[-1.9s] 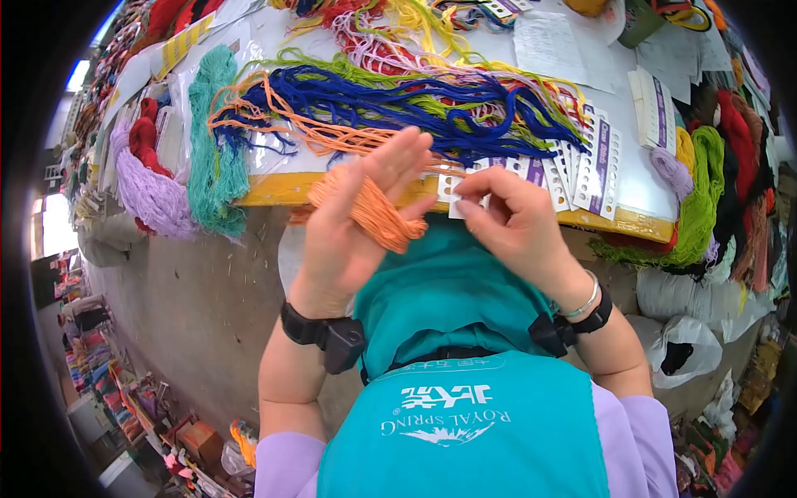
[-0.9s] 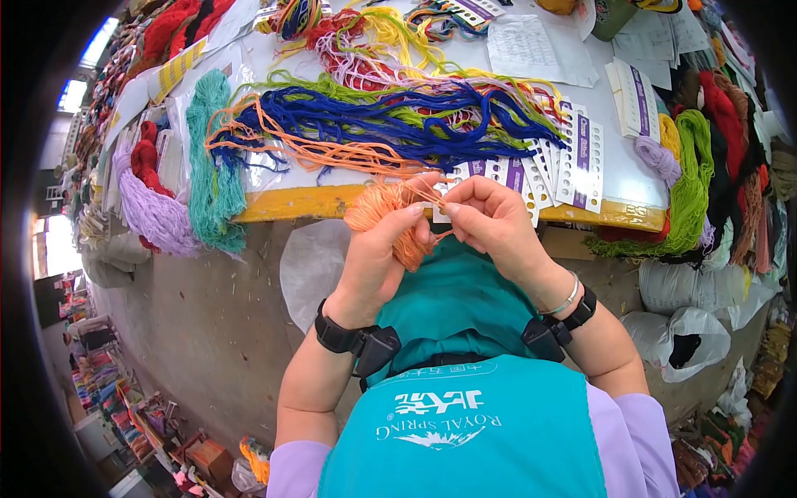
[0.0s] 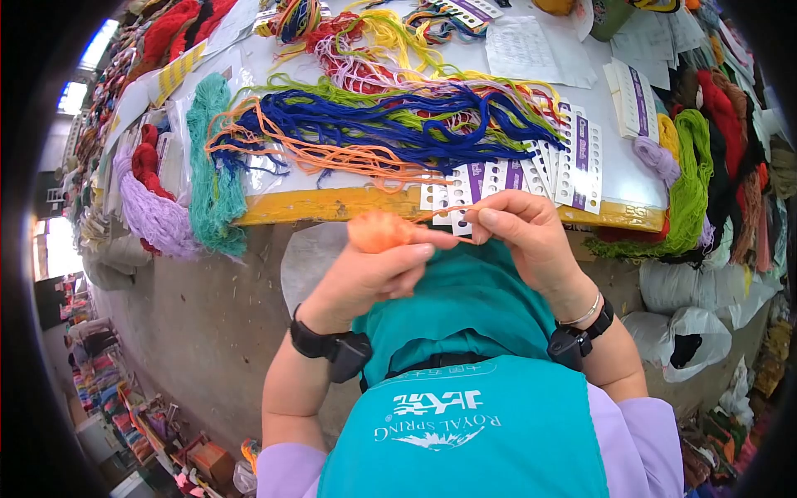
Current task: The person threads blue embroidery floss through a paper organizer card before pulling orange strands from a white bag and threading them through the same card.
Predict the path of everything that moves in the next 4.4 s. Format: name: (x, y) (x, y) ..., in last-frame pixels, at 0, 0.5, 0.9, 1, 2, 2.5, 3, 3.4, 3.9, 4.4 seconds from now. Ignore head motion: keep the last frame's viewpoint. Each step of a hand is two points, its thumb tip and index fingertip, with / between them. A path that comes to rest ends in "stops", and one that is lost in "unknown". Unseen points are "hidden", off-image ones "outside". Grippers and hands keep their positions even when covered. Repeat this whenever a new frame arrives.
orange floss bundle: (379, 232) (400, 213) (404, 215) (412, 222) (255, 268) (387, 230) (415, 191) (438, 178) (446, 169) (436, 171)
white and purple organizer card: (513, 177) (513, 177) (513, 177) (513, 177) (513, 177) (513, 177) (513, 177) (522, 188) (532, 190) (524, 193)
orange floss strand: (442, 212) (462, 231) (466, 208) (474, 203) (635, 284) (447, 227) (494, 164) (504, 165) (508, 165) (509, 173)
left hand: (422, 245)/(448, 240) (456, 217)/(462, 207) (441, 203)/(452, 199) (426, 198)/(439, 197) (171, 248)/(178, 245) (440, 236)/(446, 217) (464, 183)/(472, 180) (490, 178)/(490, 172) (495, 175)/(499, 178) (483, 177)/(485, 184)
right hand: (488, 214)/(474, 216) (476, 223)/(464, 227) (492, 210)/(480, 210) (499, 209)/(487, 209) (683, 266)/(679, 266) (462, 243)/(454, 211) (506, 171)/(505, 169) (510, 168)/(512, 168) (508, 174)/(509, 172) (492, 180)/(504, 172)

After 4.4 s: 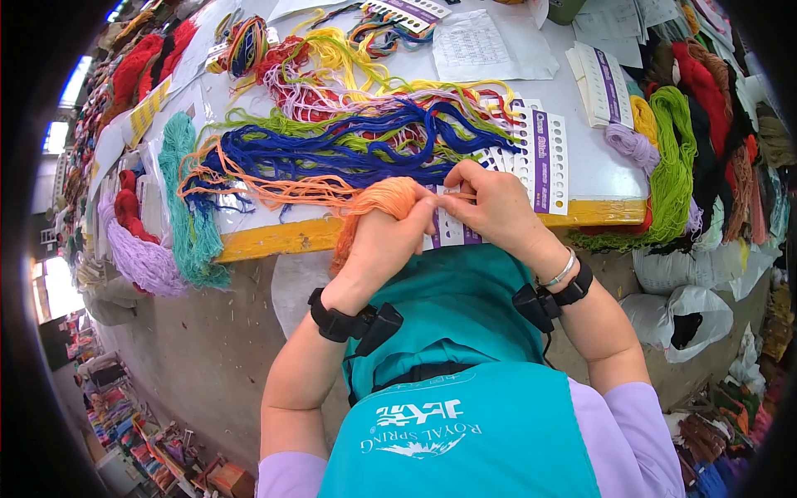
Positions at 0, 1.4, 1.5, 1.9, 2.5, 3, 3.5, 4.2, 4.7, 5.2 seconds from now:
orange floss bundle: (381, 199) (204, 226) (241, 242) (371, 250) (372, 254) (371, 252) (361, 242) (281, 286) (313, 254) (395, 209)
white and purple organizer card: (456, 224) (430, 224) (429, 223) hidden hidden hidden hidden (434, 228) stops
orange floss strand: (451, 195) (340, 203) stops
orange floss strand: hidden hidden hidden hidden (401, 226) (404, 231) (415, 240) (557, 286) (515, 223) (468, 184)
left hand: (430, 199)/(433, 206) (214, 204)/(218, 193) (251, 214)/(267, 192) (364, 220)/(410, 199) (369, 223)/(412, 202) (375, 228)/(407, 204) (398, 242)/(413, 225) (187, 280)/(194, 284) (323, 240)/(352, 209) (447, 196)/(457, 197)
right hand: (442, 199)/(456, 188) (452, 211)/(449, 187) (450, 210)/(447, 188) (400, 245)/(400, 240) (417, 236)/(411, 230) (416, 241)/(413, 242) (429, 253)/(425, 247) (675, 256)/(671, 263) (533, 231)/(526, 213) (485, 183)/(483, 180)

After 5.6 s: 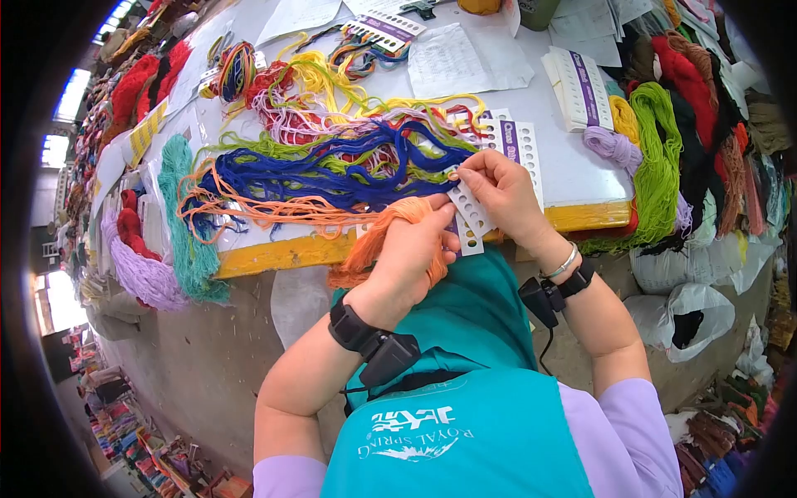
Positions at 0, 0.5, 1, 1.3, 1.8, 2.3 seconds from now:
orange floss bundle: (396, 222) (378, 227) (381, 222) (383, 220) (383, 226) (389, 215)
white and purple organizer card: (464, 217) (455, 229) (453, 236) (452, 238) stops
orange floss strand: (453, 177) (446, 188) (437, 214) (434, 213) (427, 224) (429, 209)
left hand: (448, 205)/(450, 198) (429, 232)/(424, 218) (422, 222)/(422, 213) (425, 220)/(430, 219) (420, 229)/(424, 236) (432, 219)/(432, 233)
right hand: (463, 174)/(463, 174) (458, 188)/(456, 185) (446, 212)/(450, 209) (443, 215)/(447, 213) (426, 225)/(441, 213) (426, 213)/(437, 209)

